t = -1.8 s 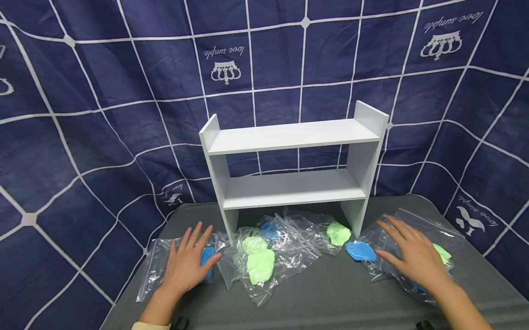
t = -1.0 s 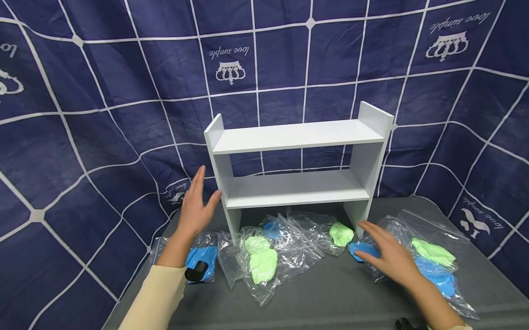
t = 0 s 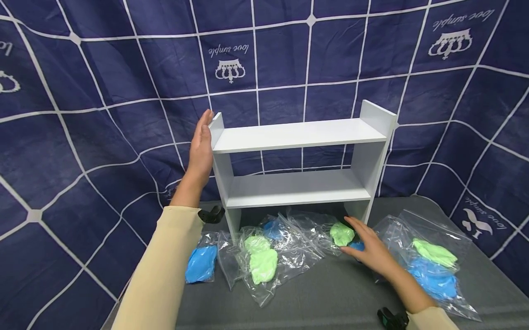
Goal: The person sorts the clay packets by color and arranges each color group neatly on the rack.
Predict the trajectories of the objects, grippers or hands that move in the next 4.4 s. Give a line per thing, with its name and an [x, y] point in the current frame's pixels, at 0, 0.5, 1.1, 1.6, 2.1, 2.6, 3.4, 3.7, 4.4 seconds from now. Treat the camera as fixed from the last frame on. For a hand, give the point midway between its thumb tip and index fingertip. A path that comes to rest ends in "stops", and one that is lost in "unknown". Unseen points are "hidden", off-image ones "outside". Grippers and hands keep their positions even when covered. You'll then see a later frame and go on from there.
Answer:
green clay in clear bag: [341, 234] [341, 234] [338, 235] [337, 239] [337, 241] [338, 239] [344, 219] [354, 200] [358, 128]
left hand: [201, 115] [208, 119] [209, 123] stops
right hand: [342, 235] [336, 231] [330, 235] [330, 242] [329, 243] [331, 241] [340, 225] [349, 208] [354, 131]

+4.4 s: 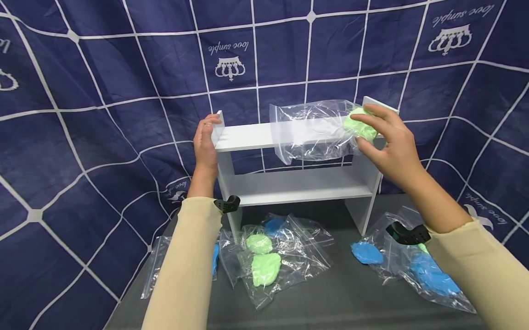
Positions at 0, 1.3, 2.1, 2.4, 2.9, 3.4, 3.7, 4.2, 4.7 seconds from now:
right hand: [356, 127] [348, 113] [368, 149] [380, 166] [414, 193] [430, 220] [430, 233] [427, 239] [425, 241]

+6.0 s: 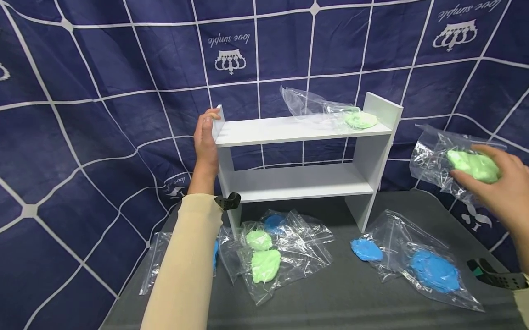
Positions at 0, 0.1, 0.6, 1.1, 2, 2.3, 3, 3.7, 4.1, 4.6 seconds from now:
green clay in clear bag: [474, 166] [477, 153] [438, 89] [357, 72] [313, 117] [313, 116] [318, 116] stops
right hand: [472, 157] [474, 144] [433, 80] [350, 63] [303, 117] [307, 112] [376, 84] [401, 101] [397, 96] [395, 98]

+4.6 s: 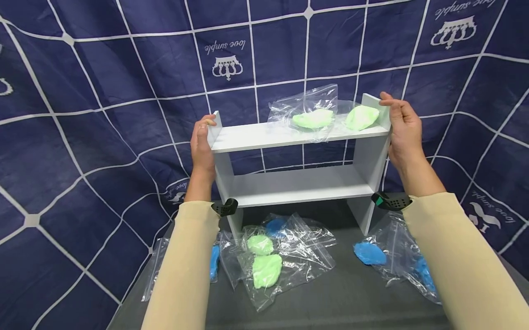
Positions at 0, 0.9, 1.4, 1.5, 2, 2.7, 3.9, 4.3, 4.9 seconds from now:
green clay in clear bag: [266, 270] [266, 270] [266, 270] [266, 270] [270, 271] [270, 271] [258, 181] [255, 137] [269, 110]
left hand: [206, 125] [197, 145] [246, 210] [260, 227] [272, 279] [269, 279] [254, 182] [252, 136] [266, 104]

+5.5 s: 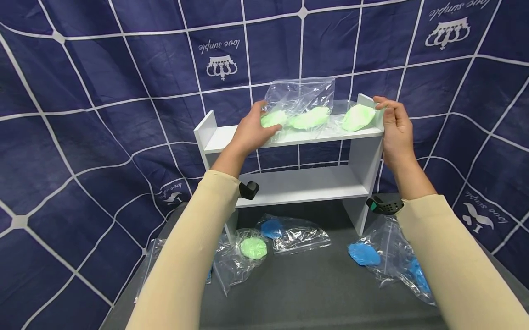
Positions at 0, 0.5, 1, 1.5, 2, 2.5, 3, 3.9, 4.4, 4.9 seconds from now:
green clay in clear bag: [254, 247] [254, 247] [254, 247] [254, 247] [254, 247] [254, 247] [254, 249] [254, 257] [254, 261] [256, 255]
left hand: [270, 110] [267, 102] [248, 132] [248, 200] [248, 225] [248, 240] [248, 251] [251, 261] [250, 266] [256, 257]

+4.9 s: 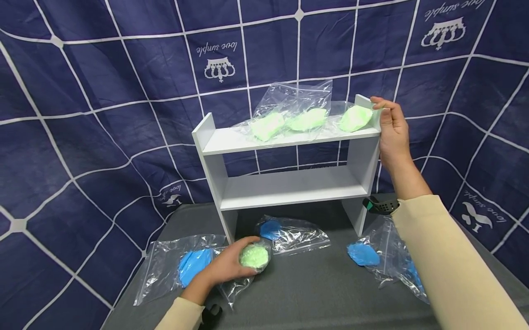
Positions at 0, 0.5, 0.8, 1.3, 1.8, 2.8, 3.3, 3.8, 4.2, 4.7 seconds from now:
green clay in clear bag: [255, 257] [254, 234] [247, 209] [231, 134] [217, 80] [238, 116] [237, 125] stops
left hand: [255, 258] [255, 237] [247, 210] [228, 133] [216, 73] [230, 110] [225, 96] [198, 103] [180, 148] [193, 208]

